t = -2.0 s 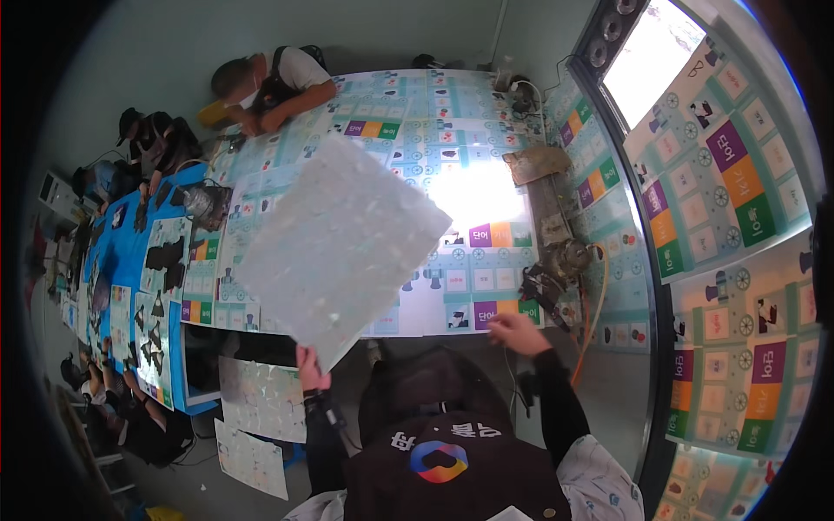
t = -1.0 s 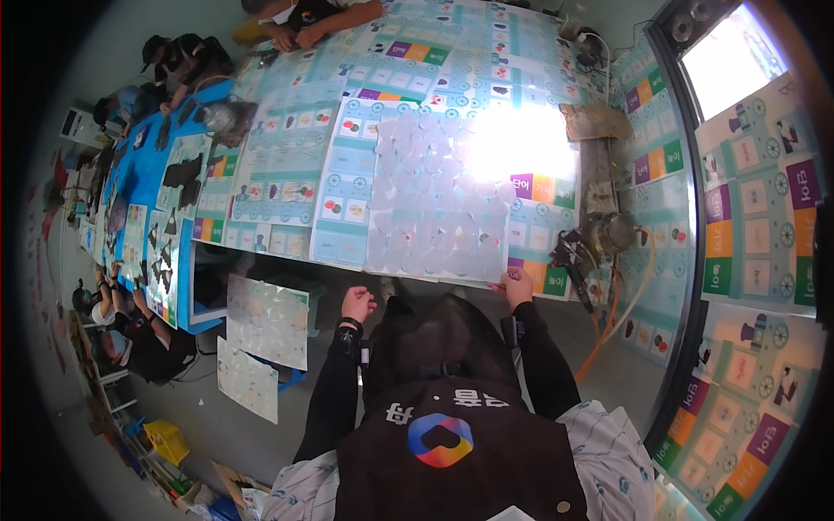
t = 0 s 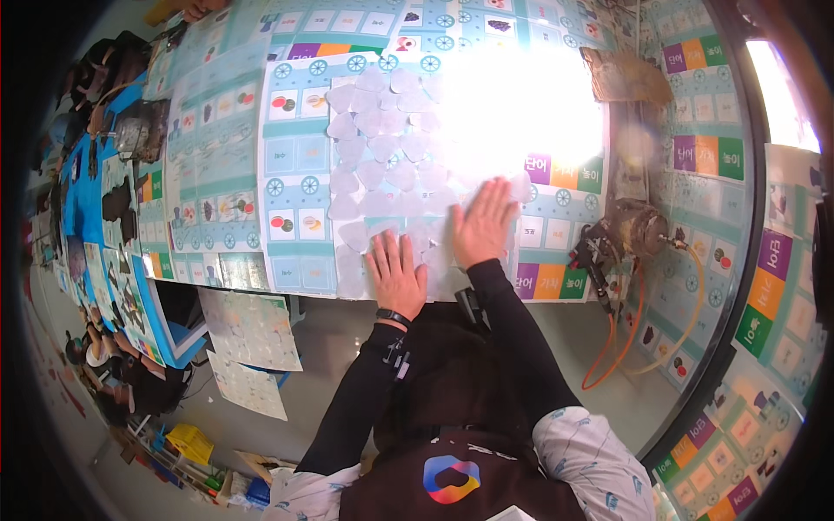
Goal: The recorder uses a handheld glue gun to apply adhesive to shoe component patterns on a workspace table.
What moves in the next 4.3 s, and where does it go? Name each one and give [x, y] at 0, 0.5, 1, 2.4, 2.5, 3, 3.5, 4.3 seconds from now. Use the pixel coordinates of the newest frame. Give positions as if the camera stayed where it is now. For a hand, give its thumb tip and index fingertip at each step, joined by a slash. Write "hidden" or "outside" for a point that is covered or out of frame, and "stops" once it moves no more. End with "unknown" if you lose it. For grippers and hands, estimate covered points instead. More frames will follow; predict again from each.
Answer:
right hand: [459, 209]/[492, 184] [468, 193]/[499, 168] [473, 149]/[494, 130] [463, 108]/[483, 102] [440, 115]/[463, 91] [487, 148]/[497, 127] [470, 142]/[502, 126] [531, 270]/[560, 252]

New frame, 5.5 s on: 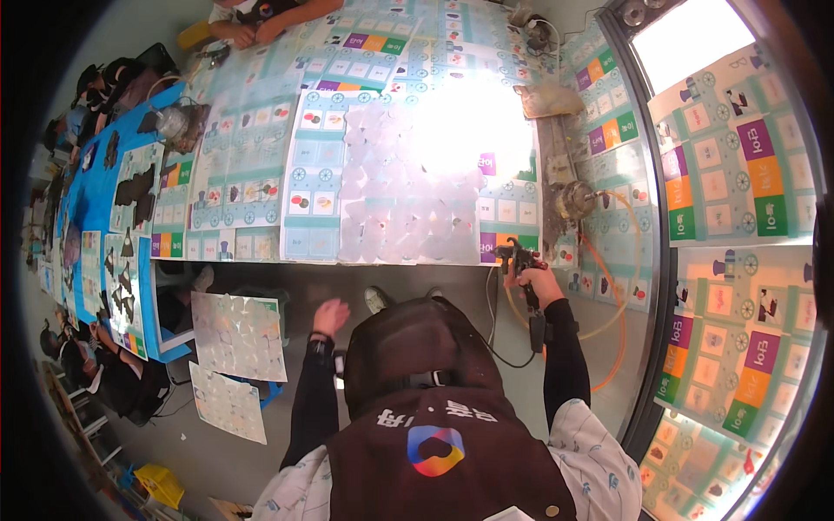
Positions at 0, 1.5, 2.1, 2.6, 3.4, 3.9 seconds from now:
black glue spray gun: [517, 258] [493, 261] [486, 248] [471, 254] [477, 249] [458, 251]
left hand: [336, 300]/[340, 299] [333, 346]/[336, 346] [339, 354]/[344, 352] [345, 364]/[349, 362] [343, 352]/[346, 351] [347, 357]/[349, 356]
right hand: [525, 278]/[516, 270] [502, 277]/[499, 274] [497, 267]/[492, 262] [485, 267]/[485, 268] [486, 264]/[484, 263] [472, 267]/[467, 261]

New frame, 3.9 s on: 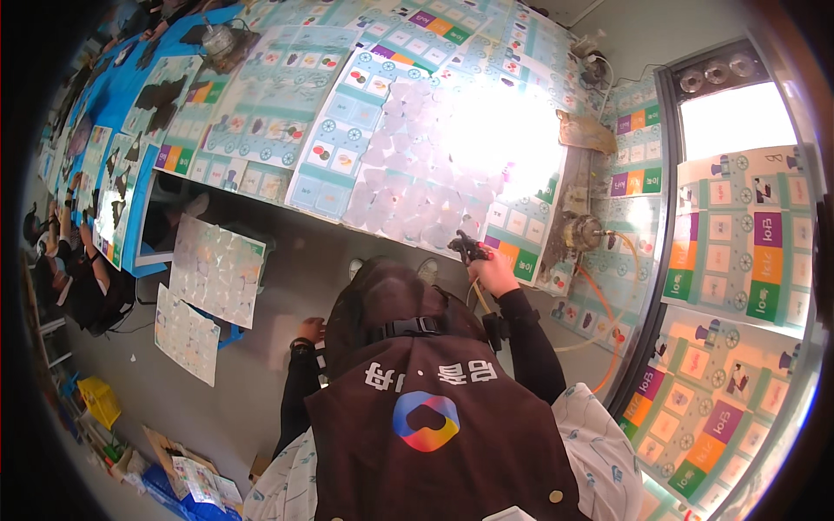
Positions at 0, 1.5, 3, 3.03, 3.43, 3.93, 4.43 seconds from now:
black glue spray gun: [468, 247] [447, 236] [406, 225] [407, 227] [397, 220] [383, 214] [398, 197]
left hand: [322, 319]/[324, 318] [311, 326]/[314, 324] [306, 323]/[309, 321] [307, 324]/[309, 321] [320, 338]/[321, 332] stops
right hand: [475, 267]/[471, 260] [453, 250]/[452, 242] [416, 237]/[410, 230] [415, 237]/[409, 231] [405, 233]/[404, 227] [394, 227]/[394, 223] [407, 210]/[407, 208]

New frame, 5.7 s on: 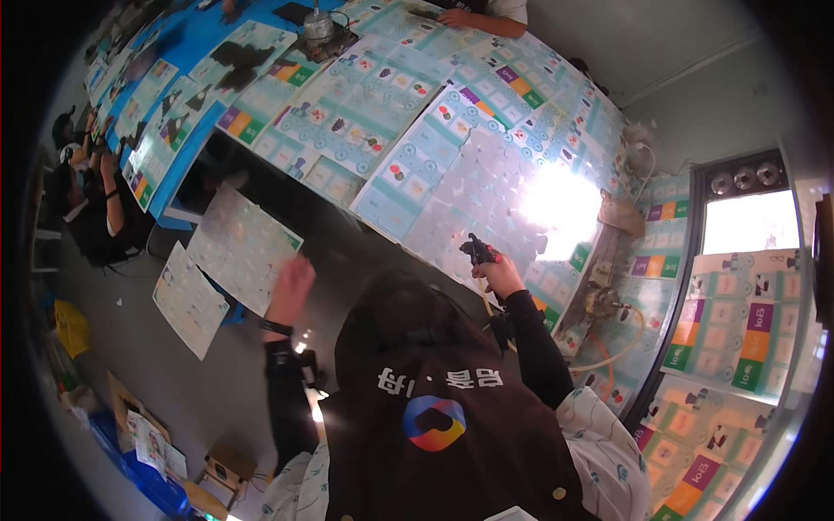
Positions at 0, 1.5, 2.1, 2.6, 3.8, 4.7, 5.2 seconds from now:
black glue spray gun: [478, 251] [485, 254] [482, 249] [492, 262] [518, 283] [534, 307] [533, 308]
right hand: [487, 269]/[487, 265] [482, 278]/[484, 268] [486, 266]/[484, 264] [494, 278]/[491, 276] [516, 298]/[513, 293] [537, 318]/[535, 316] [539, 317]/[537, 313]

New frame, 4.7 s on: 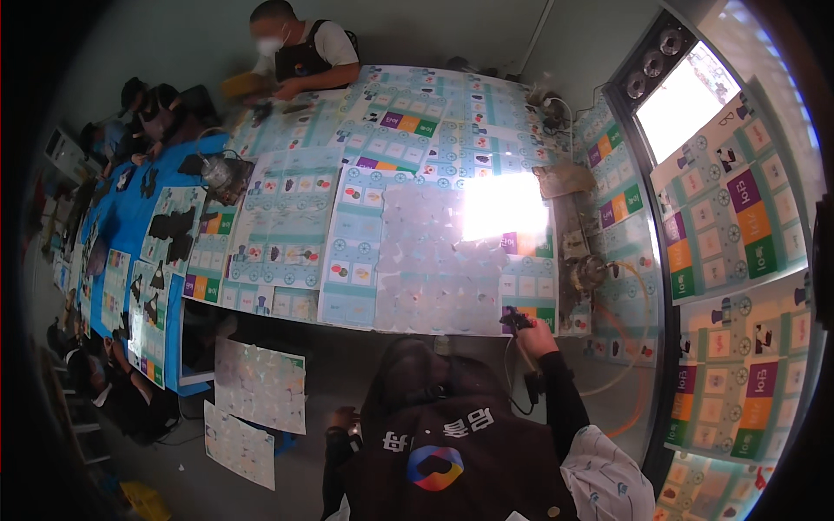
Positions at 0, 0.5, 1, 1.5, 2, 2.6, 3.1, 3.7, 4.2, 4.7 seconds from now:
black glue spray gun: [516, 320] [517, 321] [514, 304] [502, 301] [498, 295] [486, 289] [488, 289] [467, 293] [465, 292] [449, 284]
left hand: [354, 413]/[357, 408] [355, 409]/[358, 406] [358, 413]/[360, 410] [364, 422]/[364, 415] [369, 429]/[368, 424] [371, 431]/[369, 425] [374, 434]/[372, 429] [376, 433]/[374, 429] [378, 437]/[377, 432] [385, 439]/[384, 433]
right hand: [523, 329]/[522, 327] [526, 326]/[523, 322] [525, 316]/[524, 311] [512, 313]/[509, 310] [506, 305]/[503, 303] [492, 303]/[492, 302] [495, 299]/[494, 300] [478, 301]/[475, 298] [476, 300]/[475, 301] [459, 295]/[459, 293]

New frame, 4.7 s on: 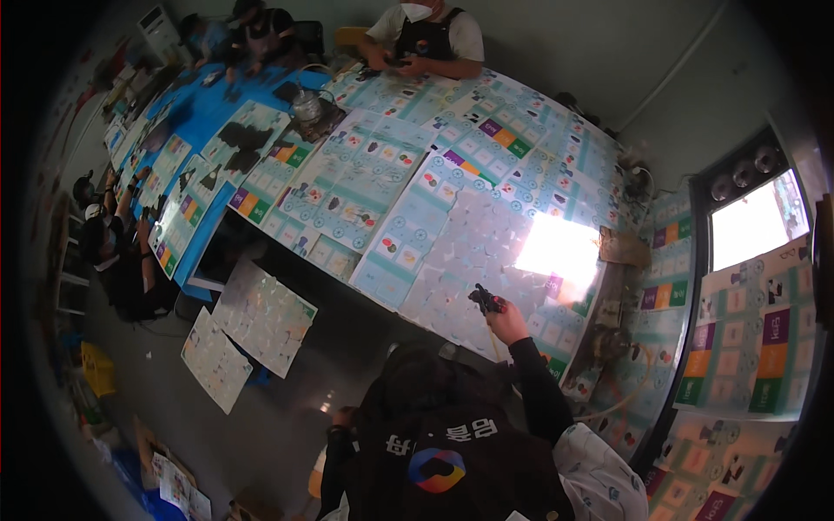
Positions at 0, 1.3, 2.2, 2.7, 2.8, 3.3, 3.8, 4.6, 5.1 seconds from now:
black glue spray gun: [486, 301] [462, 293] [457, 277] [464, 276] [469, 273] [481, 285] [486, 290] [502, 303] [512, 313]
left hand: [356, 415]/[357, 409] [338, 377]/[340, 374] [338, 392]/[338, 385] [341, 394]/[342, 385] [340, 397]/[341, 386] [341, 388]/[343, 384] [340, 380]/[343, 378] [343, 380]/[346, 378] [342, 389]/[344, 380]
right hand: [491, 315]/[492, 313] [468, 307]/[468, 303] [464, 287]/[465, 286] [470, 285]/[471, 286] [469, 284]/[471, 285] [483, 296]/[484, 293] [488, 299]/[488, 297] [502, 317]/[501, 314] [512, 324]/[511, 321]

